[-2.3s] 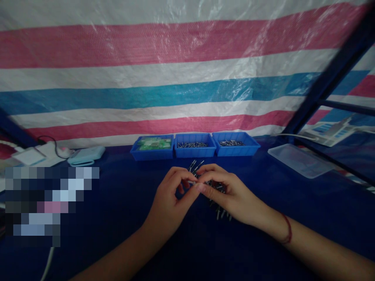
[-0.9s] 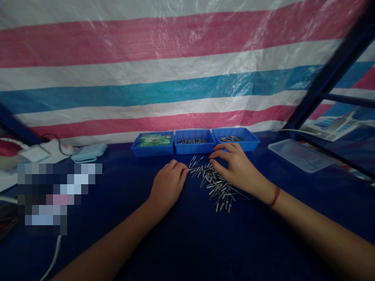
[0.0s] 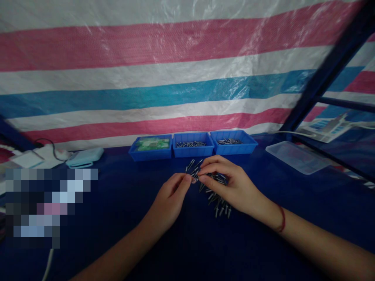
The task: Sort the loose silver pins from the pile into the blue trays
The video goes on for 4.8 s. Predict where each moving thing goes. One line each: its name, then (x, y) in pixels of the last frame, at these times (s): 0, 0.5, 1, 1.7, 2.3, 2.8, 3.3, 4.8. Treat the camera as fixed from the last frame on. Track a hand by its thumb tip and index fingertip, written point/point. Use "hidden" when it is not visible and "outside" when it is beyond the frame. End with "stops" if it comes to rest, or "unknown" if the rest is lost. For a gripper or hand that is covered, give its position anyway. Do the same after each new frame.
silver pin: (195, 177) (198, 178) (193, 179) (231, 141) hidden hidden hidden hidden
silver pin: hidden hidden hidden hidden (189, 175) (195, 184) (196, 183) (196, 176)
left hand: (190, 175)/(195, 184) (198, 180)/(200, 191) (194, 182)/(194, 182) (189, 178)/(189, 172) (184, 177)/(183, 178) (188, 182)/(187, 183) (191, 181)/(188, 173) (190, 181)/(192, 181)
right hand: (202, 178)/(198, 176) (202, 179)/(199, 178) (200, 182)/(196, 181) (235, 140)/(237, 137) (208, 171)/(206, 171) (200, 183)/(198, 188) (195, 183)/(199, 195) (197, 178)/(197, 177)

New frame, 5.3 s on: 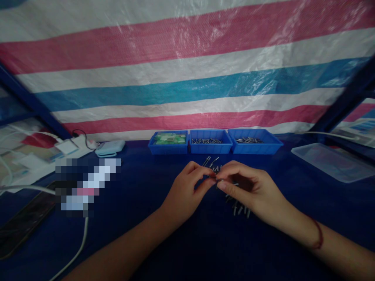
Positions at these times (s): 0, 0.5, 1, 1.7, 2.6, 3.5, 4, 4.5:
left hand: (213, 180)/(215, 178) (208, 173)/(214, 176) (210, 180)/(213, 173) (205, 173)/(206, 174) (212, 175)/(214, 176) (219, 180)/(220, 183) (217, 180)/(217, 180) (215, 176)/(212, 176)
right hand: (219, 184)/(218, 181) (220, 173)/(220, 175) (259, 138)/(266, 129) (222, 170)/(220, 157) (220, 173)/(217, 171) (220, 174)/(219, 178) (221, 175)/(218, 176) (217, 176)/(214, 178)

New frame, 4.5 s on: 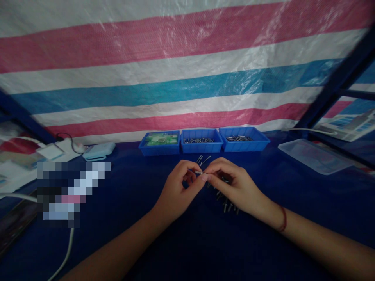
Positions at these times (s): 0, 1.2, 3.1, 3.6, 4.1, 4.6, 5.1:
silver pin: hidden hidden hidden (207, 167) (207, 164) (203, 165) (212, 149)
left hand: (203, 176)/(201, 175) (203, 169)/(212, 165) (201, 169)/(202, 170) (208, 170)/(211, 170) (209, 169)/(212, 170) (205, 168)/(206, 167) (201, 162)/(199, 155)
right hand: (206, 175)/(203, 177) (223, 164)/(219, 166) unknown

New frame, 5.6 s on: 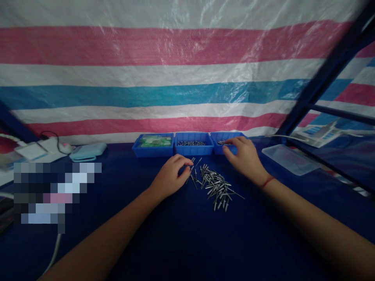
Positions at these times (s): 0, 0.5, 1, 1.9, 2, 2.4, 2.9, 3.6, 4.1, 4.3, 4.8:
silver pin: hidden hidden (205, 173) (208, 174) (207, 174) (205, 167) (211, 169) (230, 141) hidden hidden hidden
left hand: (189, 167)/(194, 165) (195, 182)/(201, 180) (203, 174)/(205, 175) (207, 174)/(210, 174) (205, 172)/(209, 173) (198, 167)/(201, 167) (205, 172)/(209, 178) (202, 184)/(203, 184) (203, 173)/(205, 175) stops
right hand: (225, 147)/(225, 144) (217, 160)/(213, 157) (210, 176)/(203, 173) (204, 182)/(197, 183) (204, 181)/(199, 183) (208, 172)/(206, 172) (216, 170)/(216, 171) (234, 145)/(232, 141) (212, 176)/(206, 173) (210, 174)/(206, 169) (213, 167)/(213, 167)

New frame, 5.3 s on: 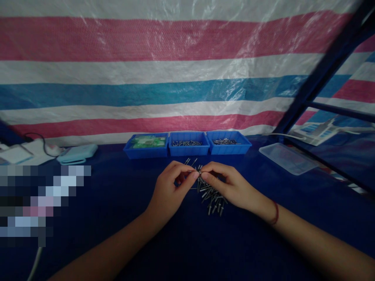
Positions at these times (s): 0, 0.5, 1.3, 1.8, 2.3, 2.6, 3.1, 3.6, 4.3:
silver pin: hidden hidden hidden (188, 170) (187, 172) (200, 173) stops
left hand: (195, 174)/(196, 176) (195, 174)/(196, 177) (197, 176)/(201, 176) (186, 173)/(187, 169) (183, 171)/(184, 174) (196, 172)/(199, 177) (198, 173)/(200, 176) (197, 174)/(197, 172) (195, 172)/(199, 171)
right hand: (202, 175)/(198, 179) (200, 177)/(197, 185) (206, 174)/(206, 173) (237, 139)/(237, 136) (214, 162)/(210, 160) (203, 176)/(200, 174) (205, 174)/(202, 172) (203, 176)/(200, 172) (202, 174)/(201, 177)

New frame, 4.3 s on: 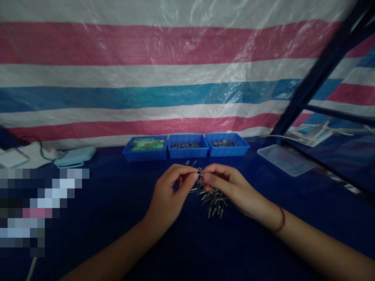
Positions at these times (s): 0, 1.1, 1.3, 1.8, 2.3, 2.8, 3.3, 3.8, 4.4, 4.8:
silver pin: hidden hidden (196, 185) (197, 174) (203, 177) (203, 179) (198, 181) hidden hidden hidden
silver pin: (189, 191) (189, 191) (189, 191) (189, 191) (189, 191) (189, 191) (189, 191) (189, 191) (199, 180) (201, 179)
left hand: (195, 175)/(199, 173) (194, 192)/(195, 192) (194, 187)/(194, 189) (195, 172)/(195, 173) (204, 182)/(206, 180) (205, 184)/(203, 183) (200, 182)/(197, 184) (192, 195)/(193, 188) (198, 181)/(200, 186) (204, 182)/(206, 186)
right hand: (202, 176)/(201, 180) (235, 141)/(236, 139) (224, 152)/(221, 152) (203, 182)/(199, 182) (206, 177)/(203, 176) (206, 178)/(203, 177) (204, 183)/(199, 185) (234, 141)/(233, 140) (205, 182)/(198, 178) (204, 182)/(201, 181)

